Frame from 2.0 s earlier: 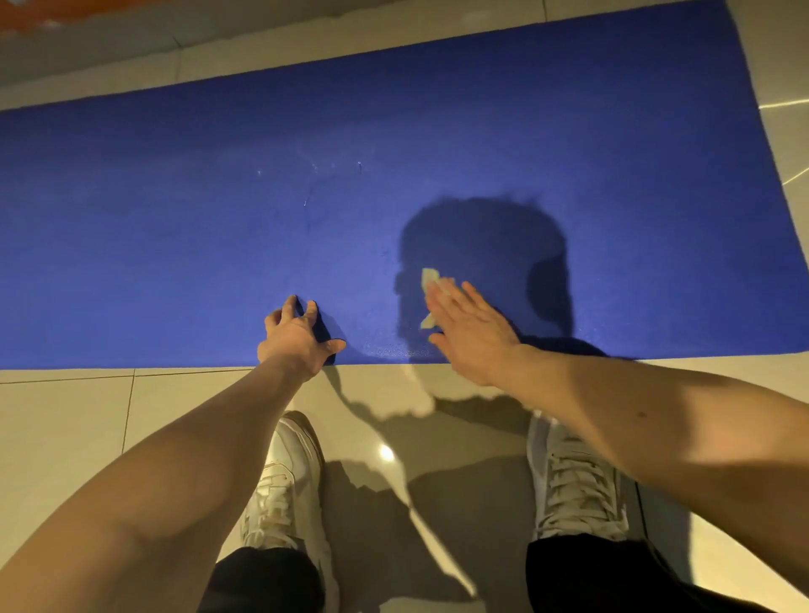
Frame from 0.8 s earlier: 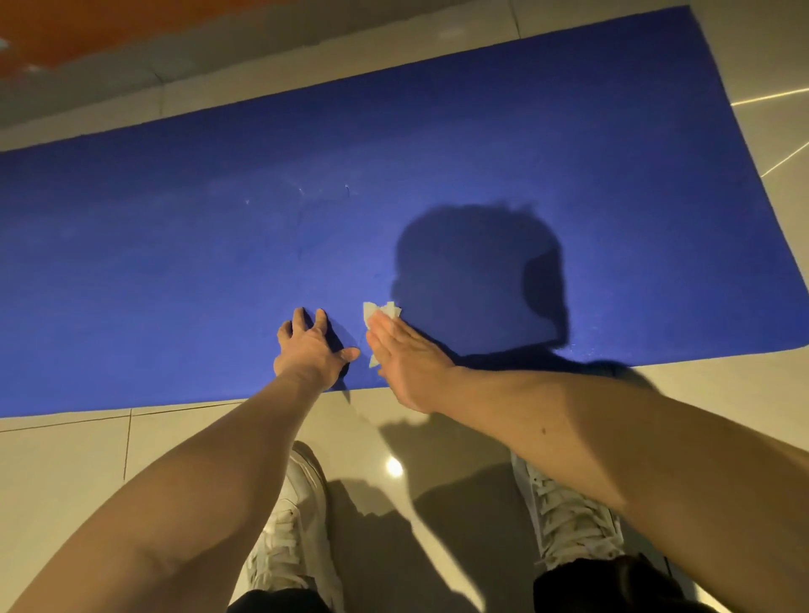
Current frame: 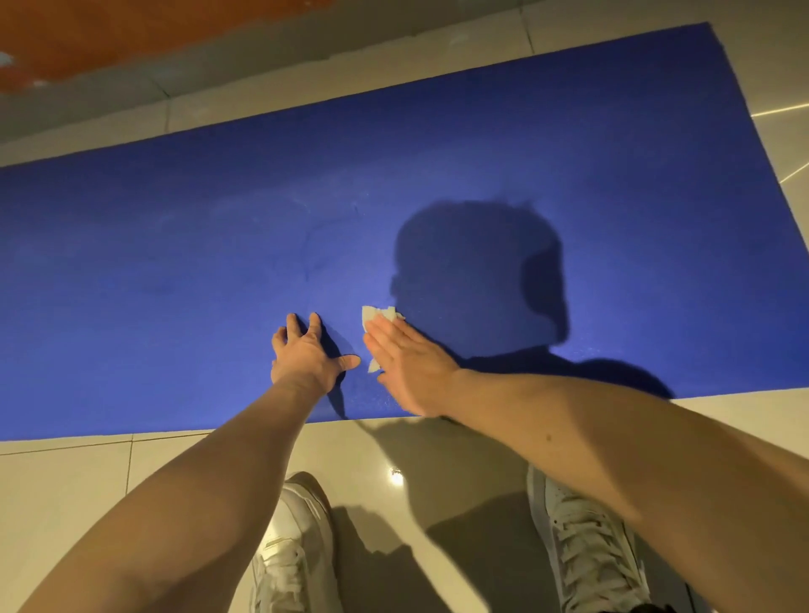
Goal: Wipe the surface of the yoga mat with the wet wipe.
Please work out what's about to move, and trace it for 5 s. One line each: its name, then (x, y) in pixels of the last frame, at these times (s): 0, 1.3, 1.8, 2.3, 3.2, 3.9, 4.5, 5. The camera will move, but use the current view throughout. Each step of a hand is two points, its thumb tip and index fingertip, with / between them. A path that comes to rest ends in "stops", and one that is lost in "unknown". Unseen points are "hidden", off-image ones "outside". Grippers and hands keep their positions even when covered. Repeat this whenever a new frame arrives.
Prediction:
white wet wipe: (377, 325) (352, 290) (426, 209) (361, 235) (401, 169) (413, 143) (401, 148) (341, 197)
left hand: (358, 357)/(311, 313) (335, 344)/(312, 311) (331, 311)/(295, 275) (331, 310)/(297, 275) (322, 283)/(286, 240) stops
right hand: (380, 373)/(372, 329) (356, 325)/(351, 290) (416, 235)/(427, 199) (377, 266)/(361, 223) (405, 202)/(404, 158) (415, 178)/(418, 133) (404, 179)/(405, 136) (352, 223)/(340, 189)

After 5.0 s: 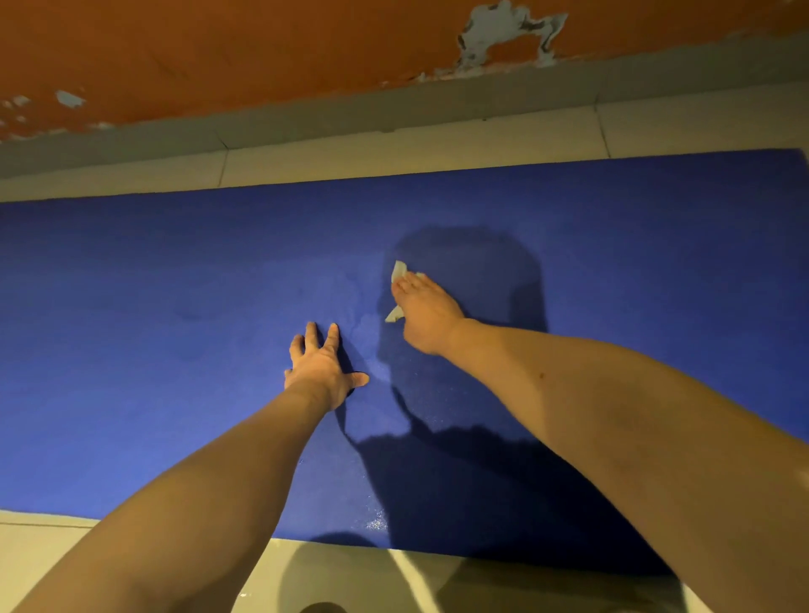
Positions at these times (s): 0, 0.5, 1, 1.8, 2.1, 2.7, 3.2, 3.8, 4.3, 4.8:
white wet wipe: (399, 284) (419, 370) (451, 440) (368, 536) (396, 436) (469, 296) (454, 252) (410, 233) (396, 225) (464, 185)
left hand: (365, 375)/(329, 322) (406, 375)/(388, 355) (418, 476)/(405, 463) (343, 518)/(339, 525) (347, 461)/(336, 473) (364, 336)/(360, 337) (368, 300)/(339, 261) (375, 299)/(343, 254) stops
right hand: (408, 314)/(398, 275) (429, 359)/(425, 349) (478, 417)/(469, 405) (367, 586)/(363, 540) (421, 443)/(420, 415) (485, 307)/(482, 303) (433, 298)/(442, 258) (400, 273)/(408, 235) (381, 264)/(394, 230) (427, 216)/(457, 190)

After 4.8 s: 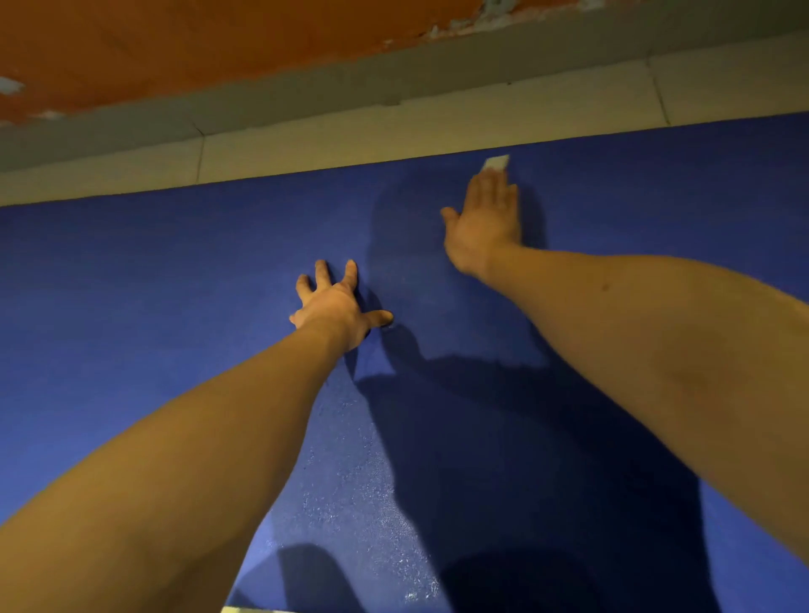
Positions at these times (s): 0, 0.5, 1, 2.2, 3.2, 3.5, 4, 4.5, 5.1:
white wet wipe: (494, 169) (491, 152) (399, 167) (433, 156) (308, 186) (402, 159) (316, 222) (323, 242) (365, 250)
left hand: (392, 315)/(349, 259) (392, 314)/(349, 258) (392, 314)/(350, 257) (331, 315)/(283, 277) (314, 325)/(279, 275) (313, 327)/(278, 275) (313, 327)/(278, 276) (315, 325)/(278, 274) (312, 363)/(274, 320)
right hand: (449, 211)/(484, 176) (461, 189)/(490, 153) (387, 204)/(397, 165) (398, 195)/(425, 162) (294, 229)/(305, 193) (373, 198)/(399, 164) (314, 264)/(318, 227) (311, 288)/(326, 246) (339, 299)/(363, 257)

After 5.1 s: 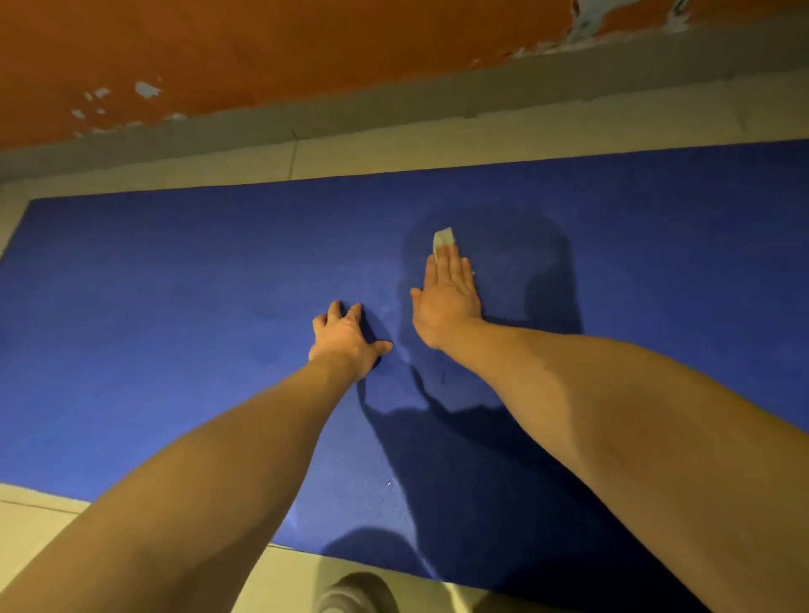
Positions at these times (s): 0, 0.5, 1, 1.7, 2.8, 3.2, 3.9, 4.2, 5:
white wet wipe: (445, 244) (500, 259) (431, 297) (408, 339) (478, 359) (467, 383) (490, 406) (545, 418) (537, 451)
left hand: (389, 343)/(355, 302) (393, 355)/(357, 308) (388, 361)/(354, 317) (370, 410)/(338, 358) (368, 413)/(340, 366) (377, 451)/(335, 386) (390, 473)/(345, 406) (391, 476)/(348, 412) (384, 516)/(350, 451)
right hand: (418, 286)/(442, 250) (472, 306)/(497, 268) (425, 348)/(430, 303) (401, 392)/(408, 345) (435, 416)/(468, 368) (450, 443)/(468, 393) (473, 465)/(490, 412) (500, 475)/(531, 455) (488, 503)/(527, 455)

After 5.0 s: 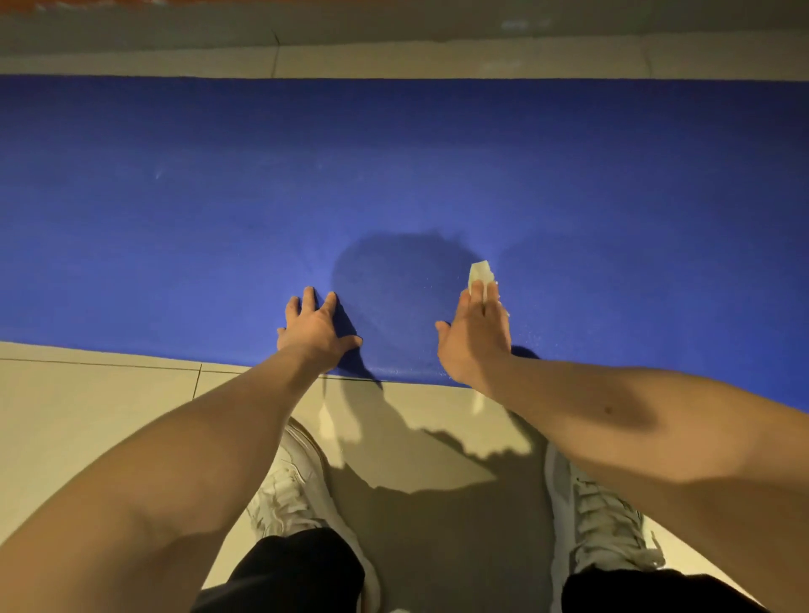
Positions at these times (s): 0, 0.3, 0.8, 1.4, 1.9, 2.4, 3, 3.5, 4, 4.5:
white wet wipe: (483, 281) (388, 303) (466, 287) (443, 283) (390, 301) (365, 356) (299, 355) (351, 339) (390, 327) (389, 297)
left hand: (359, 338)/(330, 293) (359, 338)/(330, 291) (360, 337)/(330, 292) (360, 337)/(330, 291) (376, 306)/(375, 278) (333, 345)/(345, 335) (282, 344)/(273, 349) (232, 324)/(236, 334) (301, 306)/(306, 308) (318, 315)/(325, 277)
right hand: (443, 321)/(475, 289) (367, 357)/(382, 312) (428, 327)/(458, 295) (421, 330)/(437, 291) (404, 300)/(398, 292) (392, 365)/(390, 350) (308, 364)/(319, 346) unknown

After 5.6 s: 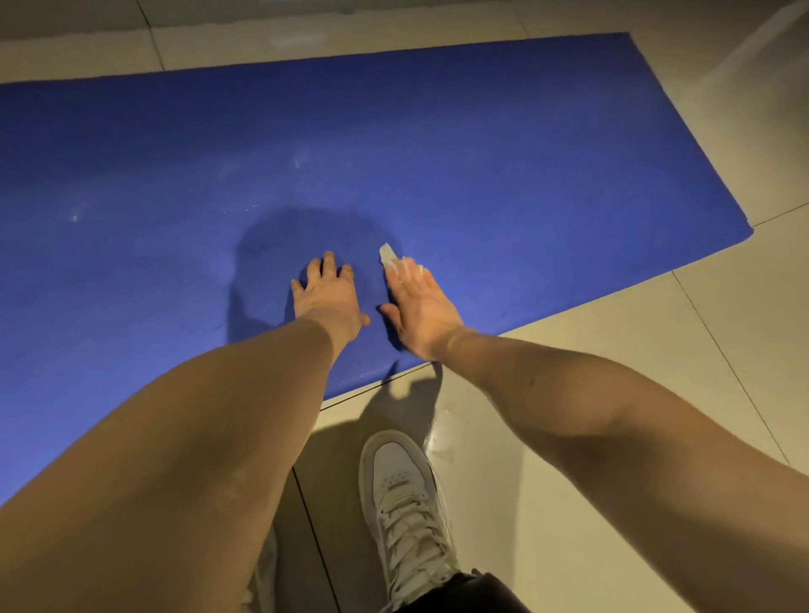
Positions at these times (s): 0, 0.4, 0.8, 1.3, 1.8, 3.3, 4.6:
white wet wipe: (393, 262) (399, 261) (462, 258) (486, 280) (436, 307) (412, 315) (385, 307)
left hand: (366, 315)/(343, 262) (358, 316)/(335, 262) (356, 340)/(329, 276) (363, 347)/(330, 281) (364, 346)/(332, 282) (351, 342)/(332, 288) (358, 334)/(358, 353)
right hand: (385, 305)/(391, 262) (377, 300)/(394, 269) (439, 289)/(464, 263) (460, 314)/(486, 281) (424, 358)/(439, 309) (384, 351)/(399, 319) (404, 304)/(407, 303)

